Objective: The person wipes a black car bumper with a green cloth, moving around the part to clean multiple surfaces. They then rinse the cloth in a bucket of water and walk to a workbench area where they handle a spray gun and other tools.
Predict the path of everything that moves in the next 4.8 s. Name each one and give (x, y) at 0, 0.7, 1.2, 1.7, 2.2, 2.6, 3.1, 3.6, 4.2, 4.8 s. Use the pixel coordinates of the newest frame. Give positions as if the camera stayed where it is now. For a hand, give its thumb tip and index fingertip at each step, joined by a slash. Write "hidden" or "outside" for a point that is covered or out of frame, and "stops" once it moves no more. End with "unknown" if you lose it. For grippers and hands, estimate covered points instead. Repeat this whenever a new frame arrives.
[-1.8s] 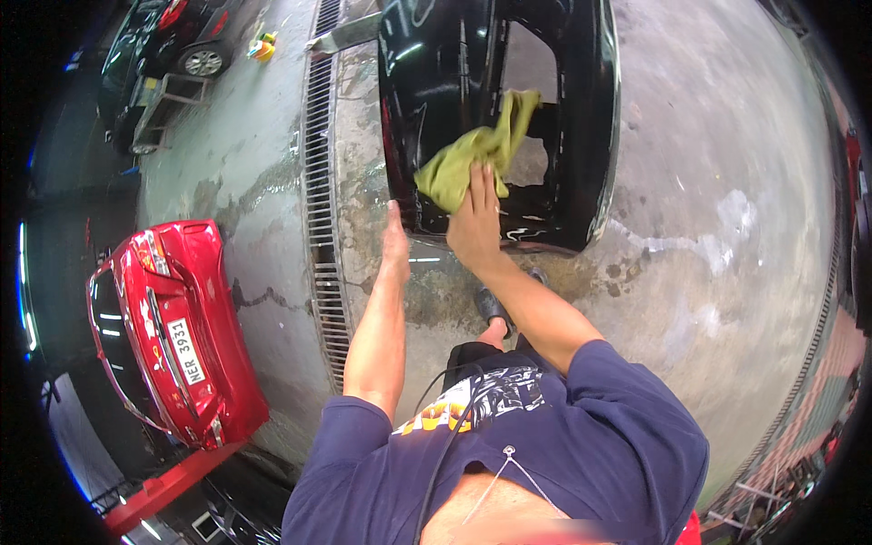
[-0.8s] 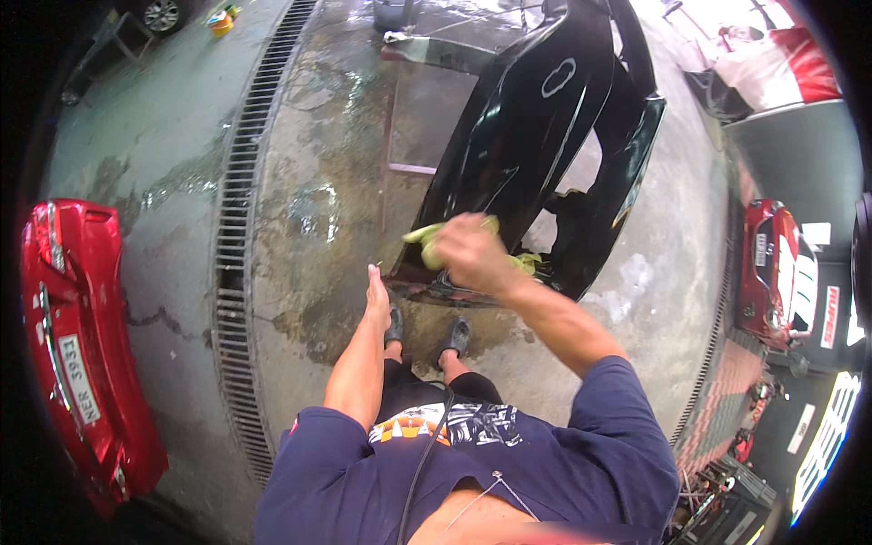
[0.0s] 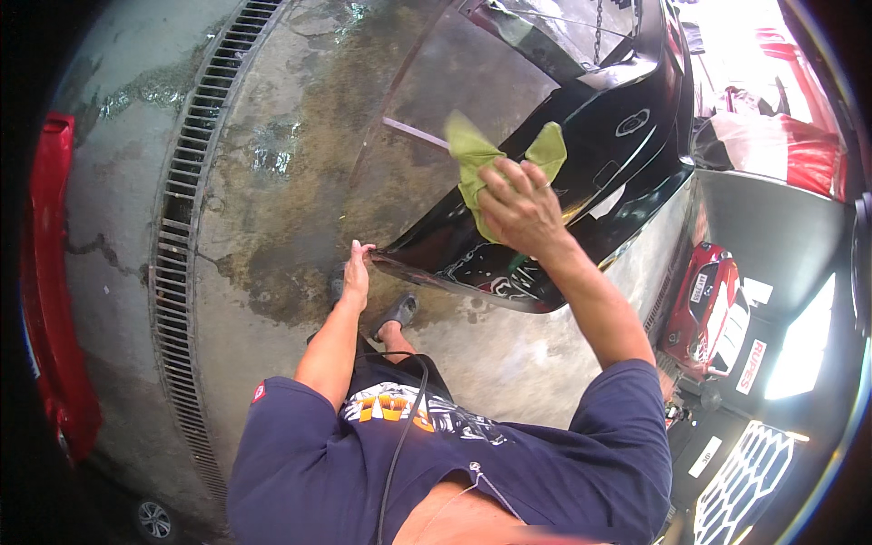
green cloth: (490, 166) (407, 231) (419, 221) (442, 298) (498, 329) (478, 245) (495, 232) (513, 286) (513, 264) (511, 290)
left hand: (357, 241)/(375, 246) (346, 233)/(378, 247) (341, 231)/(378, 238) (307, 281)/(308, 278) (356, 260)/(355, 252) (392, 211)/(383, 207) (403, 223)/(395, 227) (392, 205)/(373, 192) (388, 205)/(369, 186) (400, 219)/(383, 209)
right hand: (496, 199)/(495, 178) (405, 253)/(404, 241) (420, 263)/(409, 242) (432, 322)/(425, 316) (504, 344)/(509, 330) (456, 269)/(456, 259) (459, 245)/(467, 235) (493, 288)/(505, 285) (498, 273)/(513, 267) (533, 271)/(535, 258)

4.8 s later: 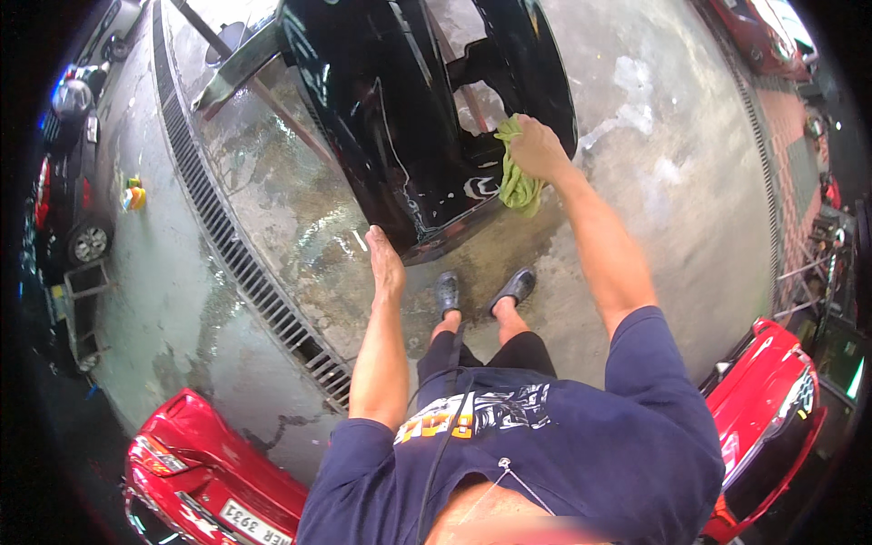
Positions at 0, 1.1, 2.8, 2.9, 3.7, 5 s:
green cloth: (518, 170) (532, 150) (475, 153) (474, 147) (501, 86) (581, 138)
left hand: (372, 227)/(373, 225) (383, 223)/(391, 230) (369, 228)/(372, 224) (368, 230)/(369, 225) (380, 226)/(384, 225) (571, 130)/(561, 120)
right hand: (513, 135)/(505, 123) (520, 144)/(529, 125) (459, 109)/(454, 116) (457, 100)/(452, 107) (499, 92)/(518, 61) (614, 113)/(597, 106)

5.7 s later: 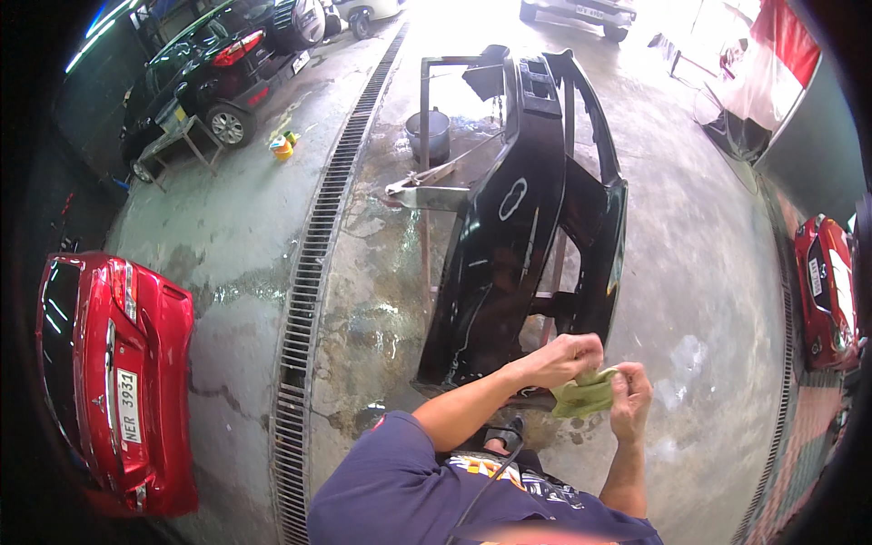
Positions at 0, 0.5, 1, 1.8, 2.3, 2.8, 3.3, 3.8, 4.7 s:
green cloth: (586, 395) (568, 382) (573, 379) (589, 361) (587, 348) (572, 350) (567, 347) (571, 346) (581, 340)
left hand: (598, 358)/(594, 360) (588, 362)/(588, 354) (606, 348)/(605, 350) (597, 359)/(601, 330) (586, 307)/(589, 290) (591, 301)/(596, 269) (582, 292)/(597, 276) (575, 298)/(584, 281) (579, 341)/(581, 319)
right hand: (617, 374)/(614, 372) (589, 366)/(591, 362) (602, 361)/(608, 350) (620, 308)/(621, 300) (590, 270)/(592, 268) (591, 263)/(593, 262) (591, 260)/(593, 259) (590, 263)/(589, 258) (594, 272)/(589, 270)

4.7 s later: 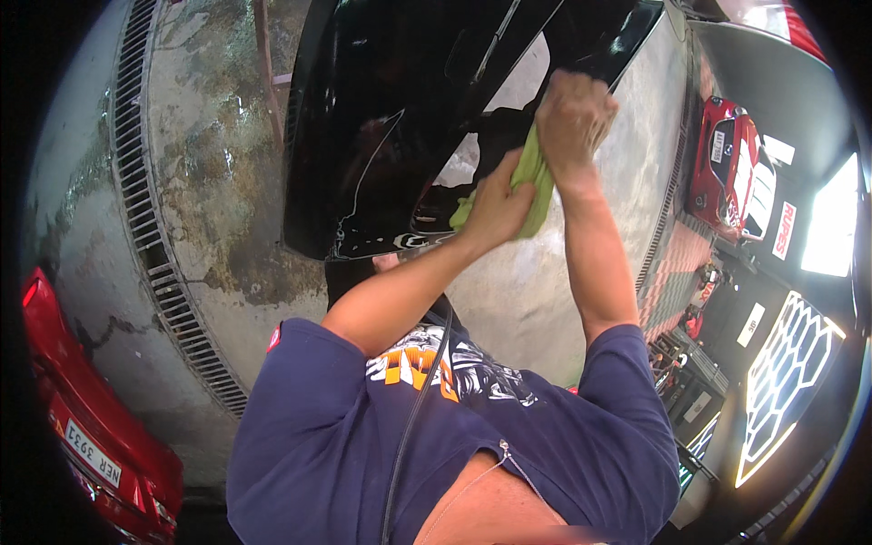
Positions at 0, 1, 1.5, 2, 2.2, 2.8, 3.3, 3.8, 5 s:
green cloth: (529, 184) (543, 168) (521, 230) (541, 191) (521, 235) (509, 260) (508, 262) (513, 257) (510, 254)
left hand: (527, 186)/(526, 147) (537, 158)/(531, 113) (510, 228)/(511, 190) (541, 179)/(538, 145) (521, 227)/(517, 193) (506, 262)/(501, 225) (511, 261)/(506, 227) (517, 260)/(509, 226) (509, 266)/(501, 232)
right hand: (560, 88)/(555, 84) (566, 59)/(567, 56) (538, 125)/(536, 122) (561, 80)/(560, 82) (537, 127)/(535, 127) (517, 166)/(514, 162) (512, 161)/(509, 163) (515, 165)/(513, 165) (503, 179)/(502, 179)

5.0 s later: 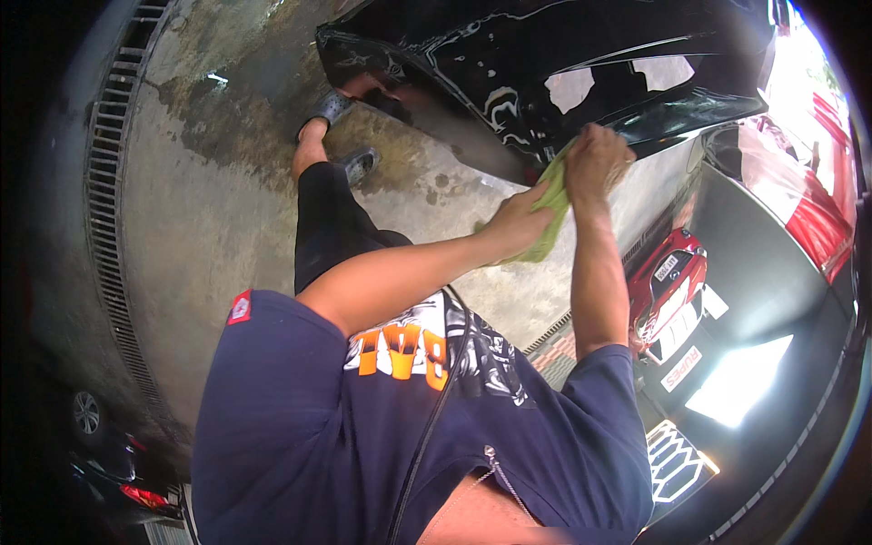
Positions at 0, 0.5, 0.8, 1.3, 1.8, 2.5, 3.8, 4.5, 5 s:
green cloth: (545, 207) (505, 224) (497, 211) (537, 177) (567, 260) (586, 350) (530, 92) (669, 23) outside
left hand: (547, 214)/(543, 184) (504, 226)/(509, 196) (511, 209)/(522, 192) (496, 213)/(507, 144) (519, 264)/(506, 243) (597, 370)/(600, 361) outside outside outside
right hand: (584, 134)/(583, 134) (549, 147)/(548, 149) (541, 147)/(542, 147) (605, 188)/(607, 184) (606, 281)/(608, 277) (554, 334)/(550, 318) (476, 105)/(504, 86) outside/(727, 14) outside

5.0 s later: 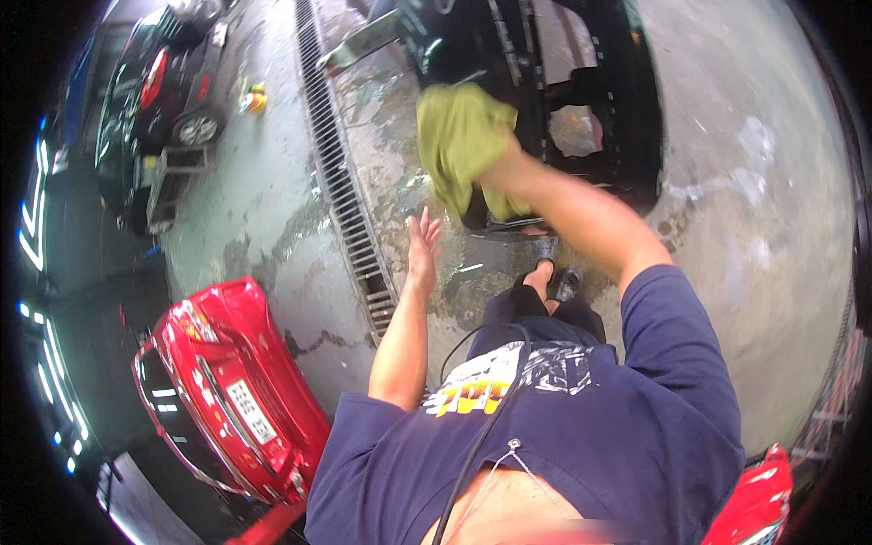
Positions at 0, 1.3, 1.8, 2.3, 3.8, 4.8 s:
green cloth: (466, 139) (456, 143) (494, 244) (470, 231) (649, 115) (460, 274)
left hand: (407, 218)/(423, 209) (380, 319)/(382, 317) (392, 305)/(388, 299) (409, 180)/(438, 189) (396, 236)/(395, 214) (328, 275)/(330, 276)
right hand: (462, 150)/(449, 128) (449, 150)/(445, 144) (488, 254)/(481, 237) (458, 222)/(473, 216) (629, 116)/(638, 107) (463, 281)/(471, 275)

